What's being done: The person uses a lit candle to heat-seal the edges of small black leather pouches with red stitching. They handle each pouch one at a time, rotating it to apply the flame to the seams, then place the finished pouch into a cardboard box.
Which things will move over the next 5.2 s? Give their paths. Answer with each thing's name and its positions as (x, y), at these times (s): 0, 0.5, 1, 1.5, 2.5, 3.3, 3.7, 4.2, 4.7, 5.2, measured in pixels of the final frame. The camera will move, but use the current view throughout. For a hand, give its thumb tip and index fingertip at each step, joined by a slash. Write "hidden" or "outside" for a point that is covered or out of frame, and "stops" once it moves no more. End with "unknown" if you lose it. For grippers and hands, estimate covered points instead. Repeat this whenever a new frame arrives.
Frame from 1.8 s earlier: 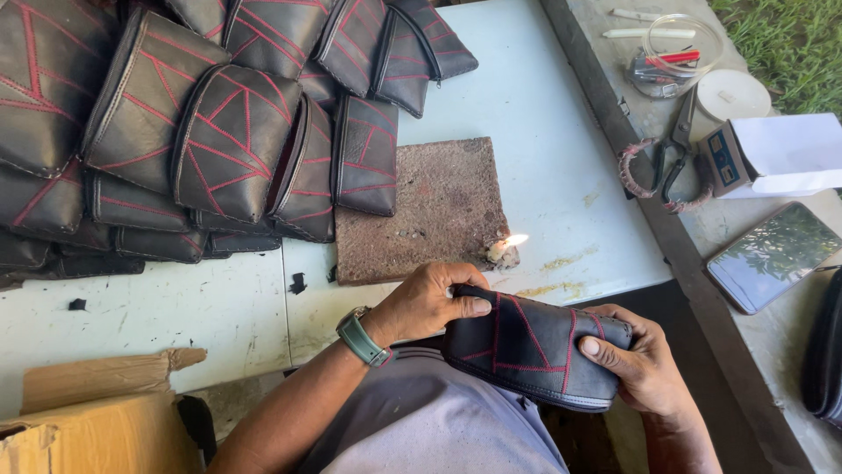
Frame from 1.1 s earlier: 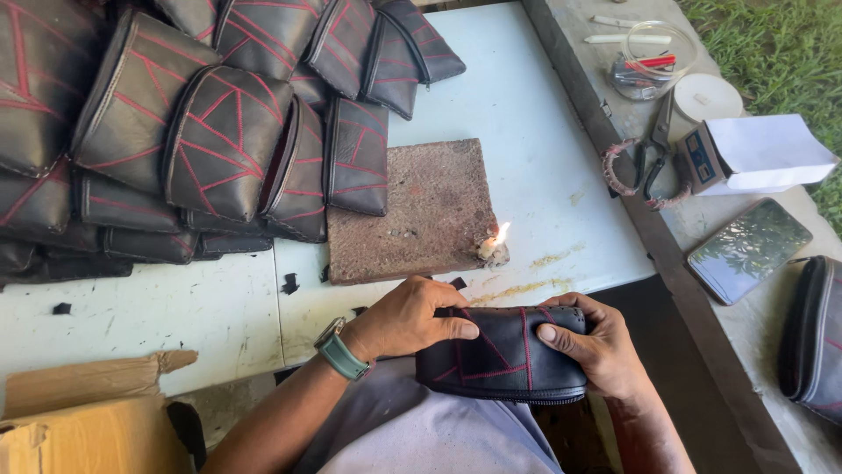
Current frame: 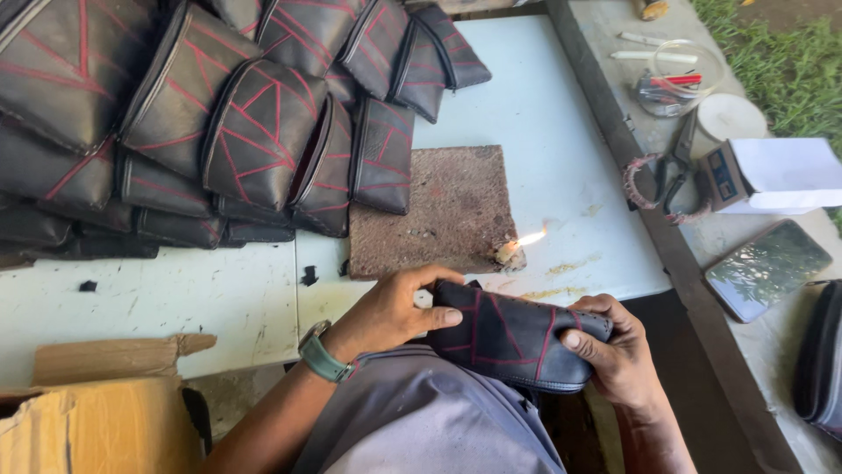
black leather pouch with red stitching: (516, 338) (511, 281) (483, 283) (445, 273) (506, 345) (564, 336) (560, 336) (558, 334) (564, 236) (483, 252)
left hand: (460, 319)/(463, 289) (403, 288)/(422, 285) (398, 283)/(399, 256) (434, 325)/(416, 248) (444, 314)/(447, 262) (540, 297)/(542, 289) (529, 301)/(531, 291) (518, 304)/(516, 287) (416, 238)/(413, 191) (464, 310)/(454, 217)
right hand: (565, 333)/(569, 315) (582, 325)/(613, 311) (535, 329)/(561, 305) (482, 326)/(508, 319) (548, 338)/(543, 303) (632, 317)/(618, 289) (610, 329)/(611, 301) (599, 335)/(606, 296) (589, 293)/(614, 265) (527, 280)/(517, 268)

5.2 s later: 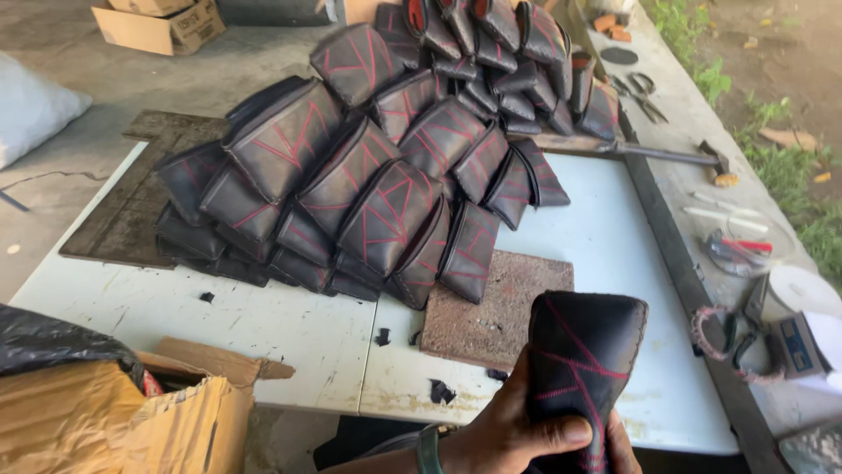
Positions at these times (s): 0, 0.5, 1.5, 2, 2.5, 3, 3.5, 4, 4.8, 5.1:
black leather pouch with red stitching: (583, 375) (367, 136) (346, 136) (318, 123) stops
left hand: (581, 431)/(575, 335) (383, 179)/(349, 136) (359, 145)/(348, 106) unknown
right hand: (612, 418)/(600, 401) (561, 421)/(559, 398) unknown

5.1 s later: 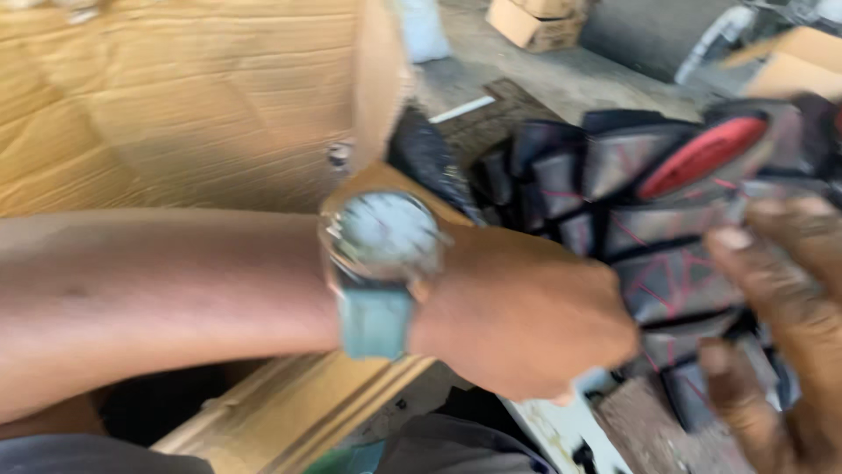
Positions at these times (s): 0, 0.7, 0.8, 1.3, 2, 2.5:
bunch of black leather pouches: hidden (103, 300) (103, 300) (103, 300) (154, 331) (168, 317)
left hand: (521, 346)/(492, 314) (286, 240)/(273, 232) (279, 231)/(268, 223) (202, 279)/(195, 266) (202, 335)/(192, 279) (214, 298)/(154, 270)
right hand: (659, 324)/(687, 247) (379, 319)/(374, 219) (391, 310)/(387, 220) (391, 333)/(381, 273) (366, 313)/(367, 284) (358, 314)/(357, 297)

